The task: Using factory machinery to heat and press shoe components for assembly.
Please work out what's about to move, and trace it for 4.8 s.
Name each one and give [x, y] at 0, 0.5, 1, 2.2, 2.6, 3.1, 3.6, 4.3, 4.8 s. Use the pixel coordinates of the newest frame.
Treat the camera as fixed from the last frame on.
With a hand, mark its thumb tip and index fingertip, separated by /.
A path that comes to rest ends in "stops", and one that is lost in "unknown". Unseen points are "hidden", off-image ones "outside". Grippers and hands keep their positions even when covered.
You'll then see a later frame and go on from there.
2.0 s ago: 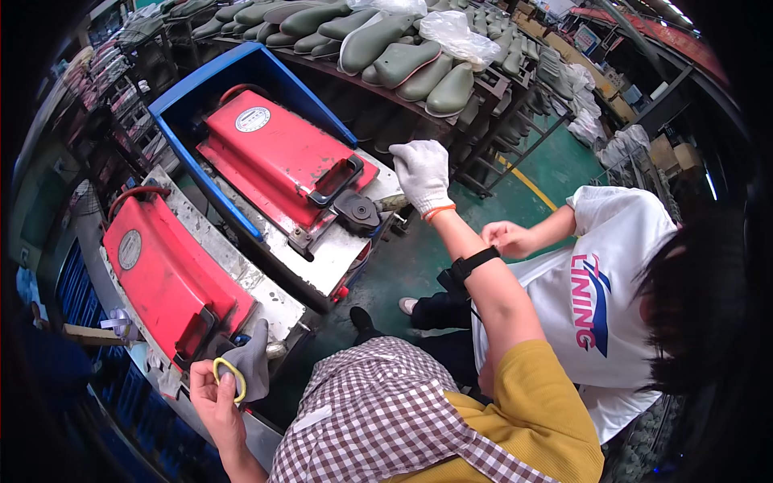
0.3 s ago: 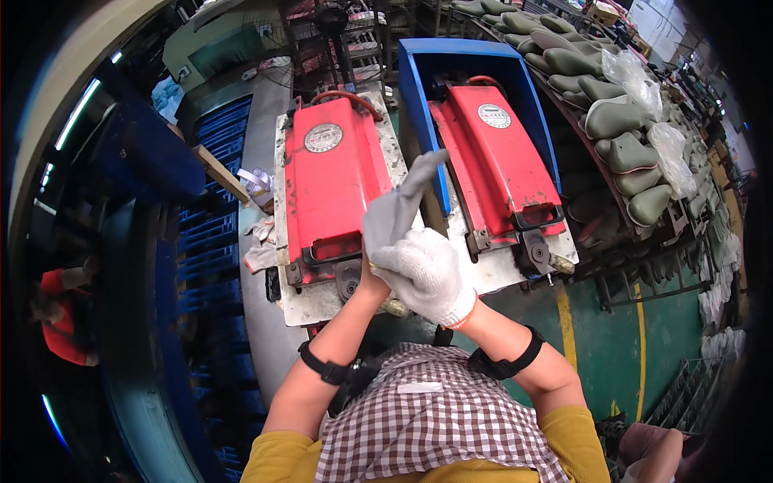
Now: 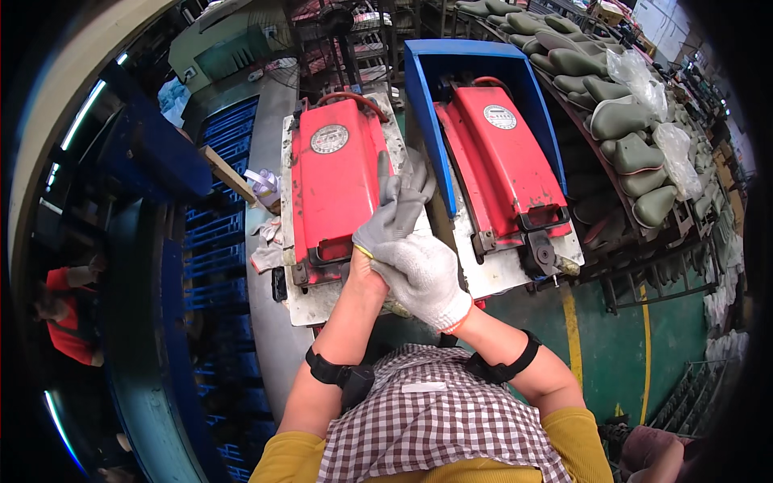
red press lid with grey round label: [338, 181] [338, 181] [338, 181] [356, 116] [317, 127] stops
black shoe on green last: hidden hidden hidden [341, 184] [340, 213] [247, 266] [227, 256] [204, 243] [204, 243]
left hand: [390, 188]/[402, 162] [397, 181]/[376, 149] [298, 192]/[310, 183] [322, 104]/[305, 63] [300, 259]/[299, 246] [263, 281]/[259, 271] [221, 260]/[201, 259] [212, 328]/[212, 323] [259, 347]/[263, 320]
right hand: [381, 264]/[382, 251] [356, 277]/[361, 269] [384, 306]/[390, 295] [335, 231]/[347, 191] [373, 221]/[367, 210] [413, 267]/[415, 243] [429, 279]/[426, 257] [434, 273]/[433, 254] [329, 305]/[319, 269]

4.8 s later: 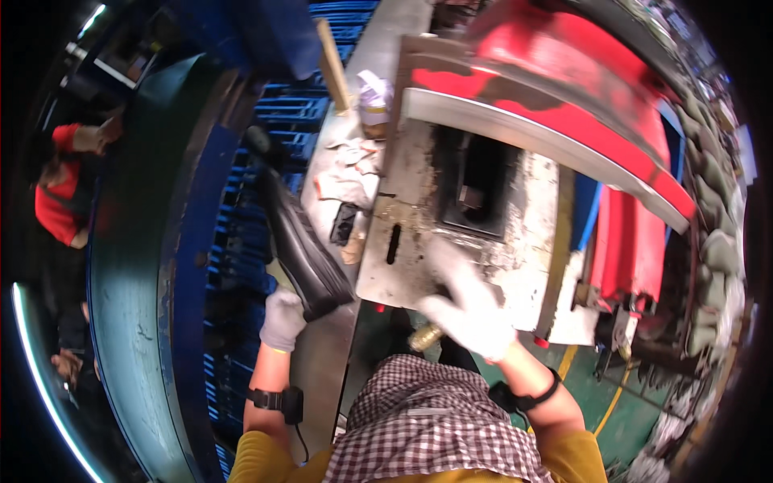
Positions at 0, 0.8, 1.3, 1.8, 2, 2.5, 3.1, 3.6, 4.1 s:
red press lid with grey round label: [556, 97] [585, 106] [504, 145] [491, 156] [483, 154] [487, 156] stops
red press lid with white round label: [628, 254] [628, 254] [628, 254] [628, 254] [628, 254] [628, 254] [628, 254] [688, 243] [673, 181]
brass-colored press locking lever: [424, 337] [424, 337] [424, 337] [467, 348] [496, 331] stops
brass-colored press locking lever: [630, 355] [630, 355] [630, 355] [630, 355] [630, 355] [623, 333] [603, 354] hidden hidden
black shoe on green last: [302, 251] [483, 159] hidden hidden hidden hidden hidden hidden hidden
left hand: [296, 298]/[312, 263] [646, 80]/[638, 22] [545, 251]/[521, 229] [499, 272]/[480, 257] [499, 269]/[485, 254] [501, 276]/[490, 250] [598, 311]/[627, 289] [708, 272]/[731, 252] [601, 263]/[577, 217]
right hand: [432, 304]/[437, 252] [451, 189]/[477, 156] [451, 348]/[440, 331] [454, 331]/[450, 340] [539, 326]/[537, 327] [622, 324]/[624, 319] [588, 352]/[611, 343] [605, 261]/[625, 248] [623, 304]/[602, 283]

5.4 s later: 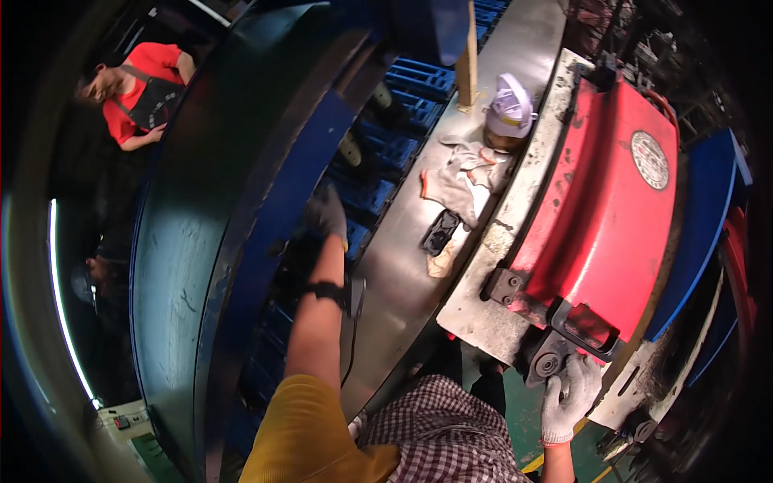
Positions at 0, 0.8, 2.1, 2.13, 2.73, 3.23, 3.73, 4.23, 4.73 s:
red press lid with white round label: [737, 278] [737, 278] hidden hidden [695, 308] stops
brass-colored press locking lever: hidden [630, 447] hidden hidden [610, 435] [638, 437] stops
black shoe on green last: hidden [319, 279] [688, 332] [689, 337] hidden hidden hidden hidden hidden
left hand: [316, 187]/[284, 194] [296, 305]/[321, 282] unknown
right hand: [553, 384]/[565, 361] [545, 383]/[557, 365] [670, 339]/[690, 328] [671, 345]/[691, 335] [605, 434]/[598, 429] [633, 436]/[628, 438] [582, 390]/[573, 386] [514, 367]/[520, 349] [529, 370]/[530, 369]

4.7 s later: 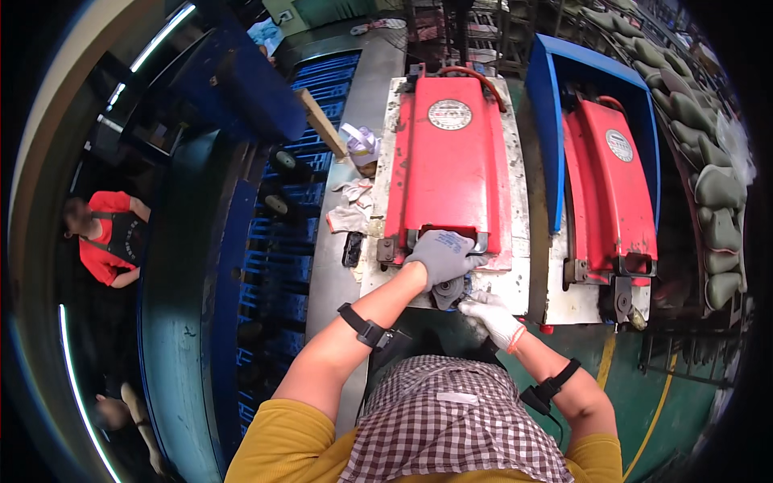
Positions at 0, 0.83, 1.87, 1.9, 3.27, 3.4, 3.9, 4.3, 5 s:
red press lid with grey round label: [447, 169] [447, 169] [447, 169] [447, 169] [447, 169] [447, 169] [447, 169] [447, 169] [502, 105]
brass-colored press locking lever: hidden hidden hidden hidden hidden hidden [457, 318] [414, 325] [419, 320]
left hand: [485, 261]/[462, 255] [485, 260]/[462, 253] [476, 261]/[455, 255] [476, 260]/[455, 254] [479, 260]/[459, 250] [476, 263]/[456, 254] [478, 258]/[461, 252] [484, 258]/[463, 250] [489, 103]/[482, 34]
right hand: [462, 306]/[466, 307] [457, 302]/[461, 301] [450, 303]/[455, 294] [449, 301]/[455, 293] [448, 301]/[457, 311] [447, 304]/[452, 309] [446, 305]/[448, 315] [408, 313]/[406, 329] [438, 200]/[450, 163]

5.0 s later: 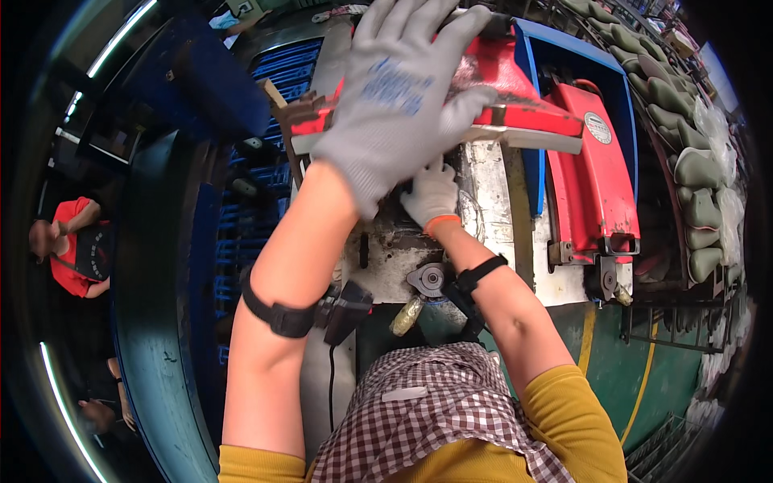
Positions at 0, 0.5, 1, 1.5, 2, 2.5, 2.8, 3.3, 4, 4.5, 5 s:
red press lid with grey round label: [483, 91] [449, 90] [449, 90] [449, 90] [449, 90] [449, 90] [451, 84] [438, 140] [420, 152] [425, 158] [425, 158]
brass-colored press locking lever: [407, 316] [407, 316] [407, 316] [407, 316] [407, 316] [407, 316] [407, 316] [407, 316] [454, 309] [483, 305] [483, 305]
black shoe on green last: [417, 175] [332, 240] [298, 225] [266, 210] [237, 197] stops
black shoe on green last: hidden hidden hidden hidden [265, 305] [421, 179] [416, 169] hidden hidden hidden hidden
left hand: [486, 90]/[482, 16] [336, 265]/[353, 247] [243, 236]/[226, 240] [224, 312]/[234, 312] [254, 324]/[262, 311] [298, 162]/[263, 115] [448, 24]/[436, 0] [471, 206]/[450, 198] [443, 247]/[429, 236] [533, 256]/[544, 234] [588, 260]/[607, 245]
right hand: [413, 191]/[423, 151] [377, 279]/[381, 231] [439, 276]/[432, 260] [433, 274]/[430, 258] [394, 285]/[394, 251] [417, 180]/[439, 142] [402, 189]/[424, 156] [466, 315]/[460, 313] [431, 313]/[432, 314] [611, 283]/[613, 282] [610, 279]/[607, 283]

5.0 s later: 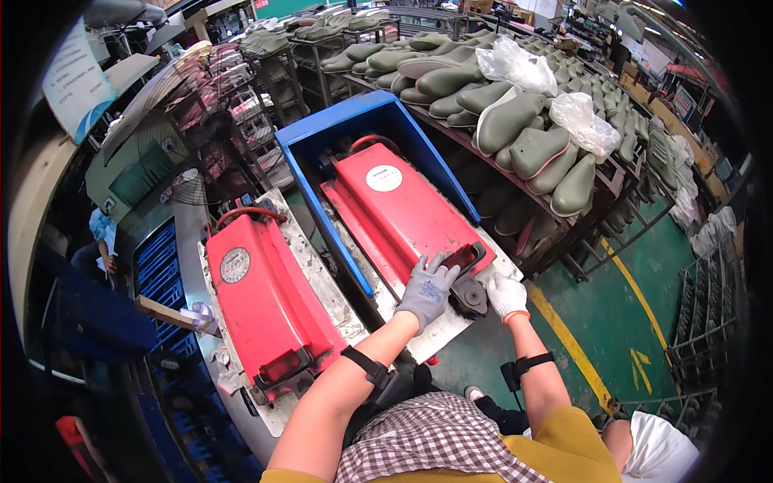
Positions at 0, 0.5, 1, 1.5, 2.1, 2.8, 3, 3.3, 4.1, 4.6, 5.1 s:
red press lid with white round label: [405, 217] [400, 209] [429, 149] [410, 132] [410, 132] [410, 132] [410, 132] [410, 132] [410, 132] [443, 148] [441, 178]
brass-colored press locking lever: [498, 293] [479, 314] [477, 323] [475, 331] stops
black shoe on green last: hidden hidden [412, 226] [359, 322] [218, 436] [183, 426] [183, 426] [183, 426] hidden hidden hidden
black shoe on green last: hidden hidden hidden hidden hidden hidden hidden outside [363, 303] [415, 231] [427, 253]
left hand: [446, 290]/[455, 264] [446, 265]/[464, 241] [414, 125]/[415, 96] [324, 373]/[321, 345] [228, 444]/[227, 439] [225, 474]/outside outside outside [318, 361]/[278, 319] [423, 133]/[396, 95] [427, 170]/[419, 138]
right hand: [490, 279]/[493, 282] [467, 316]/[474, 304] [414, 247]/[421, 218] [417, 330]/[402, 322] [328, 404]/[309, 384] [343, 395]/[326, 381] [341, 393]/[324, 380] [335, 396]/[319, 383] [382, 339]/[384, 294] [412, 251]/[410, 220] [457, 256]/[474, 232]

